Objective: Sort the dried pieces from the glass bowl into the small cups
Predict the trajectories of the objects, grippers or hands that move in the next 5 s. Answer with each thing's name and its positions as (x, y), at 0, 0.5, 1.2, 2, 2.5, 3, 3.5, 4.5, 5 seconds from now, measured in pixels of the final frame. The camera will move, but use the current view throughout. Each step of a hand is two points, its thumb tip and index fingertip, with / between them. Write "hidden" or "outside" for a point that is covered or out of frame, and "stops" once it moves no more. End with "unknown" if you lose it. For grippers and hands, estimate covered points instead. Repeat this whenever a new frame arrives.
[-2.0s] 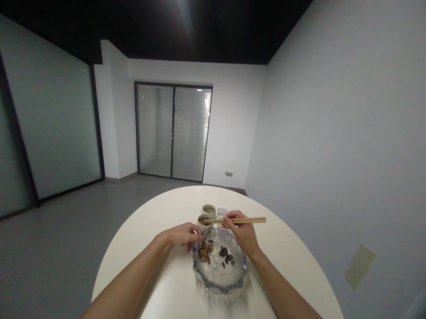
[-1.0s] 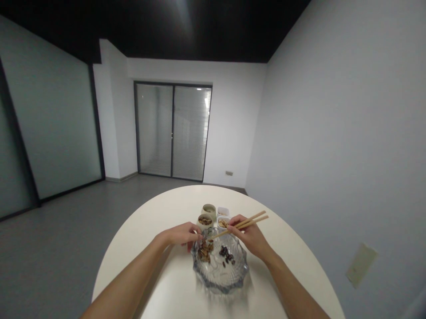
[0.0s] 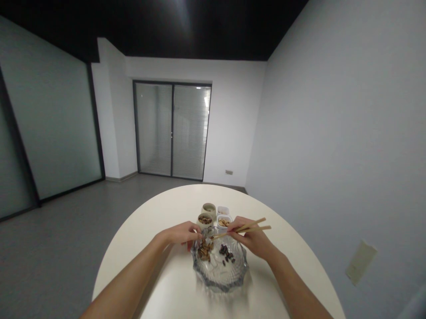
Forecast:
pair of wooden chopsticks: (240, 229) (237, 220) (242, 216) (236, 230) (234, 232) (242, 224) (238, 218) (247, 224) (245, 225)
brown dried piece: (210, 238) (207, 216) hidden hidden hidden hidden hidden hidden hidden
brown dried piece: hidden hidden hidden hidden (205, 253) (208, 235) (207, 218) hidden hidden
right hand: (229, 232)/(228, 231) (225, 218)/(225, 219) (229, 215)/(229, 217) (224, 234)/(225, 234) (222, 236)/(223, 236) (227, 226)/(229, 226) (224, 216)/(224, 216) (237, 223)/(236, 224) (234, 225)/(234, 225)

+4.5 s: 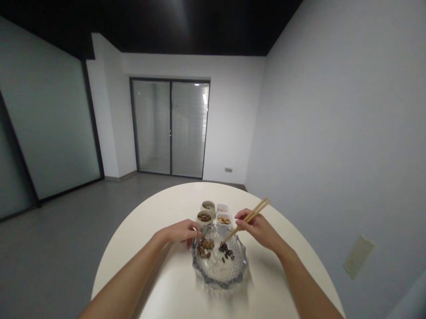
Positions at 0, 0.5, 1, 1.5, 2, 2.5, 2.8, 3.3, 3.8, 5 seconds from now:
pair of wooden chopsticks: (246, 221) (245, 222) (243, 223) (245, 212) (231, 197) (237, 203) (248, 216) (247, 230) (249, 228) (250, 225)
small dark dried piece: hidden hidden (219, 244) (215, 222) (208, 203) hidden hidden hidden hidden hidden
right hand: (236, 220)/(235, 221) (234, 222)/(233, 222) (231, 225)/(231, 225) (233, 211)/(233, 211) (222, 196)/(221, 197) (227, 202)/(227, 203) (235, 215)/(235, 217) (237, 228)/(239, 231) (239, 225)/(241, 228) (240, 224)/(239, 225)

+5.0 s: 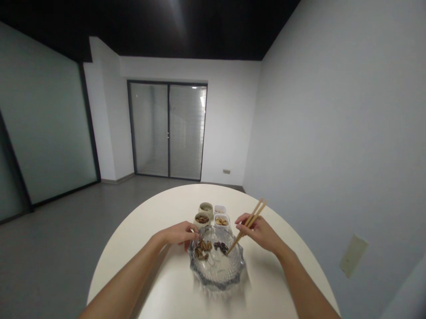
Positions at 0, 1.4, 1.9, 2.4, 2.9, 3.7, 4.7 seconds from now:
pair of wooden chopsticks: (246, 226) (243, 226) (246, 211) (227, 202) (238, 207) (238, 223) (241, 222)
small dark dried piece: hidden (217, 243) (214, 217) (206, 207) hidden hidden hidden
right hand: (237, 225)/(236, 226) (232, 227)/(232, 227) (233, 209)/(234, 210) (219, 200)/(218, 202) (228, 204)/(228, 206) (227, 224)/(227, 225) (231, 224)/(231, 225)

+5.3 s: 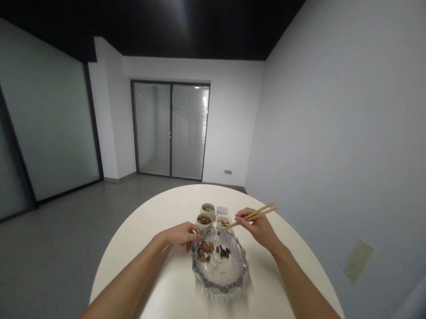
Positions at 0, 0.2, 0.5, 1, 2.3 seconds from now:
pair of wooden chopsticks: (248, 219) (245, 212) (237, 201) (232, 205) (237, 229)
small dark dried piece: (218, 233) (215, 221) (213, 206) hidden hidden
right hand: (236, 217)/(235, 219) (233, 210)/(233, 211) (227, 199)/(227, 199) (224, 203)/(224, 204) (226, 229)/(226, 229)

